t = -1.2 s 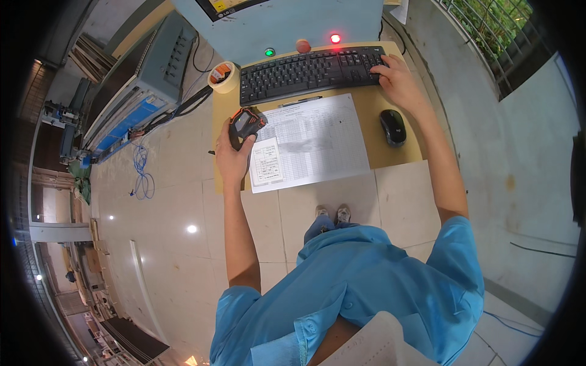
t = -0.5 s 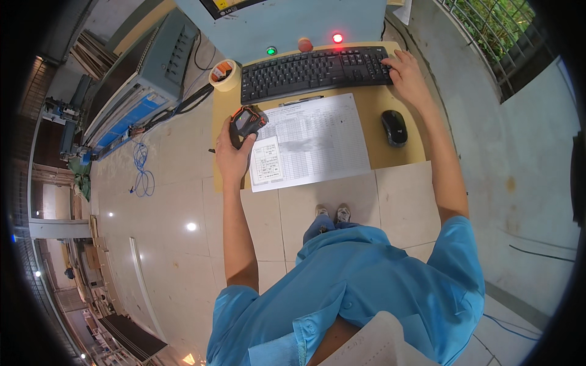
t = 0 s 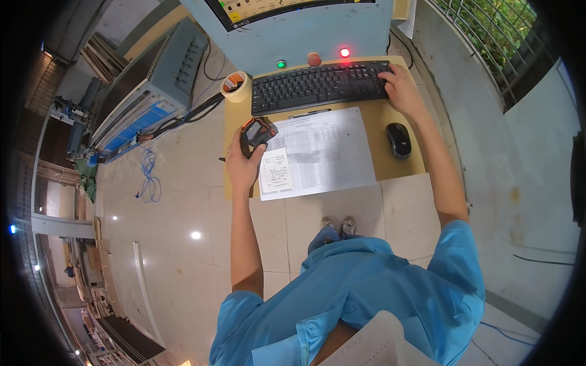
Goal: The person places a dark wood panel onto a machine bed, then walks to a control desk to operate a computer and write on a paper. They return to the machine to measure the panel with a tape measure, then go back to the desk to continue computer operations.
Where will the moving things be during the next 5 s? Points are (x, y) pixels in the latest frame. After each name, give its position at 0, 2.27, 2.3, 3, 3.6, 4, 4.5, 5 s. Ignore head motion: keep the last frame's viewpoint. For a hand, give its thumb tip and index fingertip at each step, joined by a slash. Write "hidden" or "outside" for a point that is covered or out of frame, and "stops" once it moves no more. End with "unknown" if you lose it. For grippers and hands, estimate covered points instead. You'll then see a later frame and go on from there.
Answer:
left hand: (263, 147)/(240, 128) (267, 144)/(243, 126) (267, 144)/(243, 127) (265, 142)/(242, 126) (267, 143)/(244, 126) (267, 142)/(242, 126) (261, 145)/(236, 127) (285, 176)/(279, 159)
right hand: (390, 84)/(382, 73) (394, 136)/(405, 118) stops

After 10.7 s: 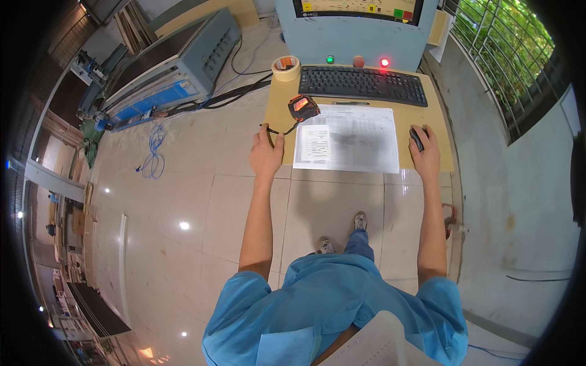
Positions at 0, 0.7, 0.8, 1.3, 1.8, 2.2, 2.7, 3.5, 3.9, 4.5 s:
black and orange tape measure: (303, 108) (303, 108) (303, 108) (303, 108) (303, 108) (303, 108) (303, 108) (304, 109) (281, 106) (278, 104)
small handwritten paper note: (315, 144) (315, 144) (315, 144) (315, 144) (315, 144) (315, 144) (315, 144) (315, 144) (314, 144) (306, 158)
left hand: (281, 136)/(264, 125) (280, 135)/(264, 125) (280, 135)/(264, 125) (281, 136)/(264, 125) (281, 135)/(265, 125) (282, 134)/(265, 124) (282, 137)/(263, 128) (305, 126)/(293, 96) (290, 115)/(270, 98) (286, 178)/(287, 181)
right hand: (413, 140)/(415, 127) (414, 141)/(417, 127) (414, 140)/(417, 127) (415, 140)/(417, 127) (415, 139)/(426, 121) (416, 138)/(428, 121) (419, 139)/(433, 124) (423, 139)/(437, 124) (333, 179)/(327, 146) (321, 175)/(311, 165)

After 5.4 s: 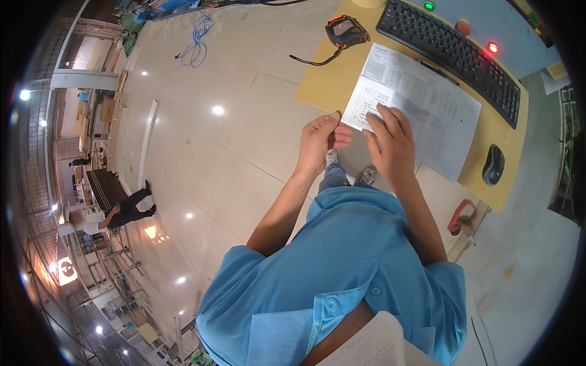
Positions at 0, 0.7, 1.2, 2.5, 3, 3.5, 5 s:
large printed paper sheet: (414, 109) (400, 107) (400, 109) (409, 108) (417, 108) (412, 109) (413, 112)
small handwritten paper note: (367, 106) (347, 97) (344, 100) (356, 104) (368, 99) (362, 103) (363, 107)
left hand: (335, 113)/(344, 124) (323, 104)/(324, 110) (324, 107)/(324, 112) (338, 117)/(337, 122) (349, 115)/(347, 119) (341, 117)/(342, 124) (341, 118)/(340, 127)
right hand: (368, 132)/(369, 116) (401, 130)/(414, 107) unknown

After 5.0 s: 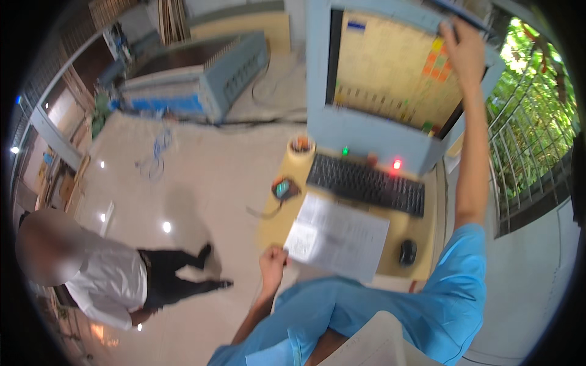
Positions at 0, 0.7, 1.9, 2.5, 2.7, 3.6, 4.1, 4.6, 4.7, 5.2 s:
left hand: (284, 251)/(285, 258) (288, 252)/(289, 257) (286, 244)/(288, 247) (290, 248)/(288, 248) (289, 246)/(290, 246) (282, 247)/(282, 255) (259, 215)/(253, 208) (268, 212)/(261, 210) (269, 212)/(263, 210) (271, 211)/(265, 213)
right hand: (439, 25)/(448, 19) (299, 143)/(298, 142) (291, 232)/(284, 221) (292, 231)/(284, 238) (290, 235)/(280, 235) (406, 241)/(429, 232) (404, 245)/(420, 235) (403, 243)/(416, 233) stops

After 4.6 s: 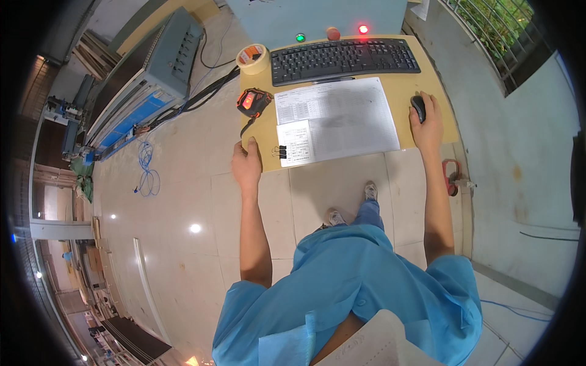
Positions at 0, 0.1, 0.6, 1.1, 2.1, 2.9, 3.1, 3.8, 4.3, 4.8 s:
black and orange tape measure: (254, 102) (254, 102) (254, 102) (254, 102) (254, 102) (233, 207) (268, 215) (205, 172) (174, 143) (149, 102)
left hand: (252, 140)/(246, 144) (252, 139)/(248, 143) (255, 137)/(252, 145) (257, 133)/(247, 136) (260, 117)/(232, 96) (219, 204)/(230, 197) (257, 211)/(265, 207) (194, 170)/(202, 172) (140, 192)/(142, 190) (117, 145)/(118, 143)
right hand: (414, 109)/(423, 93) (414, 109)/(422, 93) (414, 111)/(421, 93) (413, 111)/(418, 93) (421, 105)/(435, 93) (303, 229)/(294, 204) (269, 229)/(259, 202) (196, 169)/(200, 170) (165, 145)/(170, 150) (148, 104)/(150, 106)

